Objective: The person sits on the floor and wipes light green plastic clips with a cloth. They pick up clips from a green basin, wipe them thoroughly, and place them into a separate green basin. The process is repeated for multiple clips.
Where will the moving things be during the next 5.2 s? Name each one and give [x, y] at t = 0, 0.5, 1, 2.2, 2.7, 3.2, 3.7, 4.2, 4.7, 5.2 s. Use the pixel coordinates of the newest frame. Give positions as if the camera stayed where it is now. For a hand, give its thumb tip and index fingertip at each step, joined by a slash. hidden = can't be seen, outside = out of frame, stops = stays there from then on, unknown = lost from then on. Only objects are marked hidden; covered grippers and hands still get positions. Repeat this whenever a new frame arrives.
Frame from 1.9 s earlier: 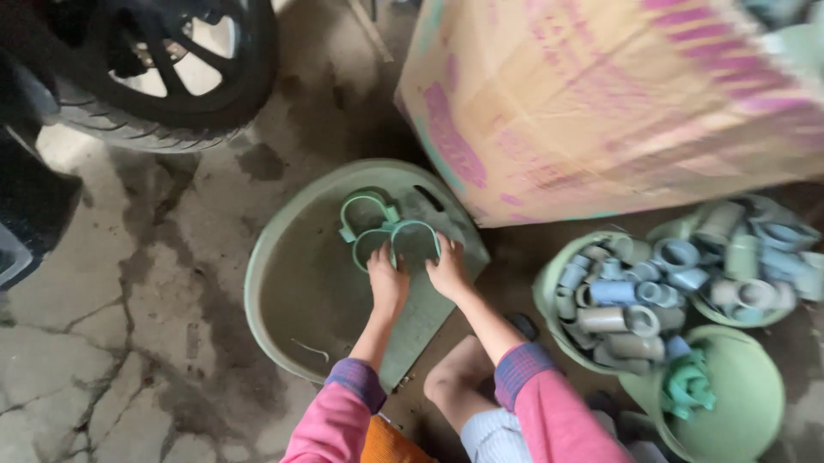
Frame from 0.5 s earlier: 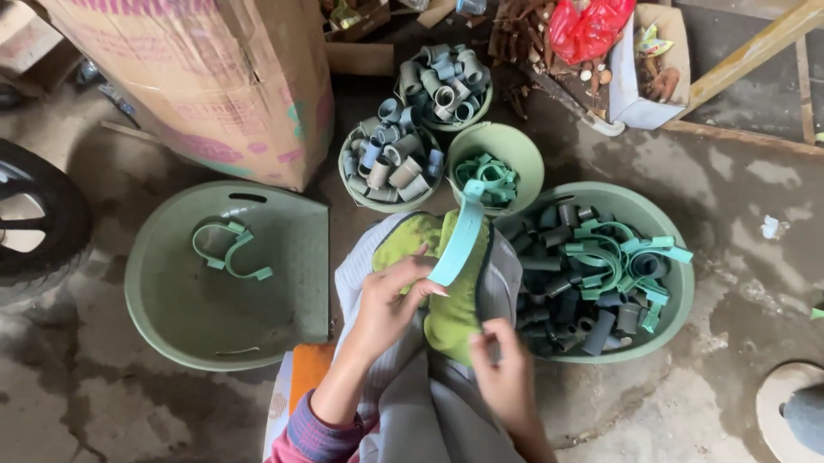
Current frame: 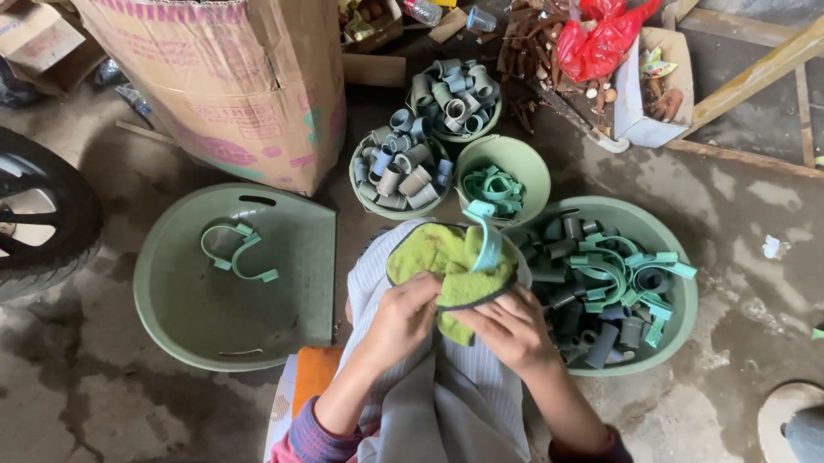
light green plastic clip: [487, 240] [465, 264] [479, 242] [474, 297] [480, 278] [457, 300] [452, 297] [448, 285] [446, 279] [462, 261]
lime green cloth with dark trim: [451, 268] [457, 268] [458, 261] [456, 265] [454, 261] [460, 273] [460, 271] [487, 272] [455, 280] [449, 263]
left hand: [449, 294]/[456, 299] [450, 293]/[451, 296] [449, 288]/[452, 292] [436, 321]/[444, 331] [466, 317]/[471, 335] [432, 320]/[437, 341] [417, 313]/[425, 337] [397, 296]/[406, 328] [397, 297]/[415, 330] [425, 293]/[440, 314]
right hand: [455, 310]/[455, 313] [500, 270]/[488, 272] [462, 294]/[451, 300] [520, 276]/[506, 272] [499, 284]/[493, 291] [501, 284]/[506, 281] [527, 271]/[501, 267] [542, 263]/[556, 249] [500, 280]/[492, 250] [477, 270]/[459, 251]

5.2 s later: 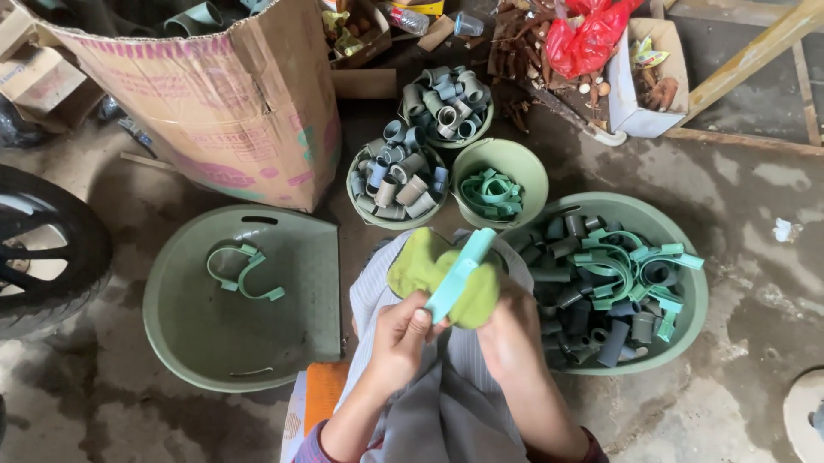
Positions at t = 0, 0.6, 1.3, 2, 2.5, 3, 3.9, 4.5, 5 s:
light green plastic clip: [458, 275] [462, 283] [410, 265] [426, 300] [433, 308] [447, 309] [418, 294] [440, 287] [443, 274]
lime green cloth with dark trim: [445, 278] [454, 282] [447, 281] [476, 272] [476, 267] [472, 261] [467, 280] [472, 285] [471, 278]
left hand: [422, 310]/[441, 329] [423, 319]/[443, 335] [430, 296]/[438, 261] [385, 310]/[410, 345] [384, 319]/[416, 349] [394, 323]/[429, 352] [376, 287]/[389, 282] [393, 287]/[399, 282] [399, 290]/[406, 278]
right hand: [475, 283]/[457, 265] [501, 247]/[484, 237] [458, 305]/[468, 272] [455, 293]/[453, 308] [475, 309]/[452, 312] [487, 304]/[466, 309] [474, 301]/[473, 299] [511, 275]/[506, 277] [468, 300]/[465, 293]

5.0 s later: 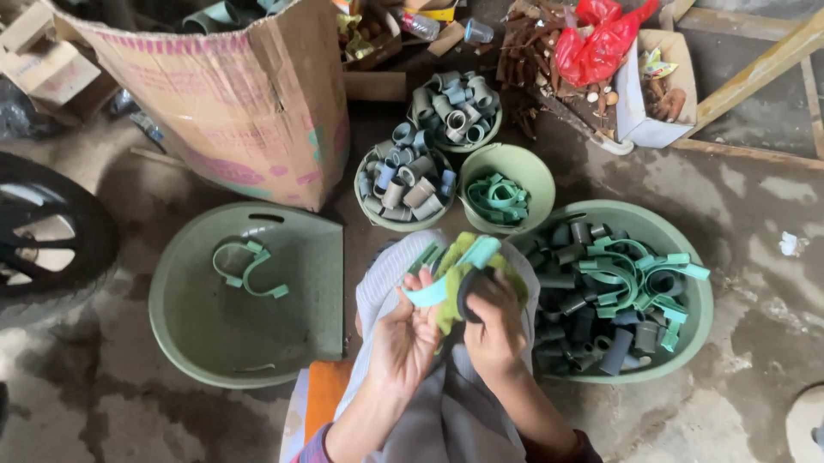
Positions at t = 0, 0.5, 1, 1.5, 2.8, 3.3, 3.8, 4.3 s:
light green plastic clip: [447, 274] [436, 274] [441, 280] [446, 276] [449, 327] [456, 310] [460, 333] [456, 279]
lime green cloth with dark trim: [476, 278] [476, 296] [483, 281] [476, 290] [464, 296] [464, 291] [465, 286] [464, 305]
left hand: [402, 290]/[409, 277] [406, 300]/[396, 292] [417, 299]/[407, 292] [419, 306]/[416, 291] [437, 337]/[438, 296] [459, 340]/[466, 335] [435, 354]/[471, 363] [439, 326]/[461, 302]
right hand: [473, 300]/[469, 293] [498, 322]/[480, 324] [449, 311]/[450, 323] [419, 324]/[428, 327] [473, 345]/[455, 330] [465, 332]/[460, 307] [481, 315]/[467, 318] [479, 312]/[467, 296]

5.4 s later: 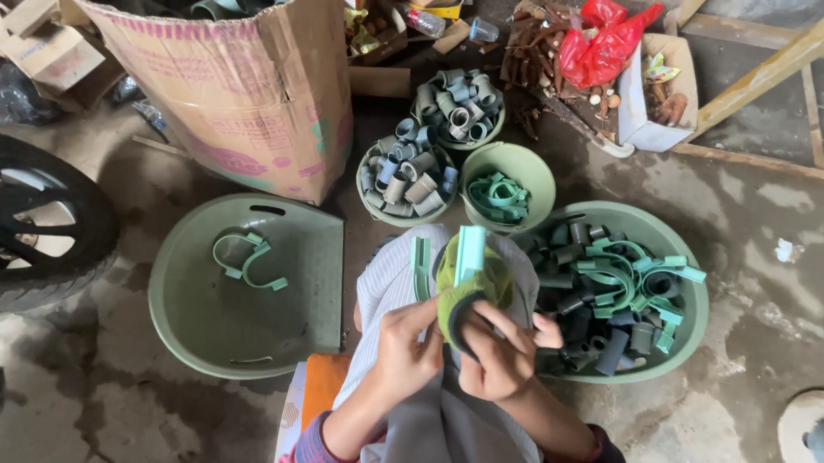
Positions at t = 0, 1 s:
left hand: [443, 313]/[459, 300] [451, 308]/[449, 273]
right hand: [473, 343]/[461, 324] [544, 351]/[512, 350]

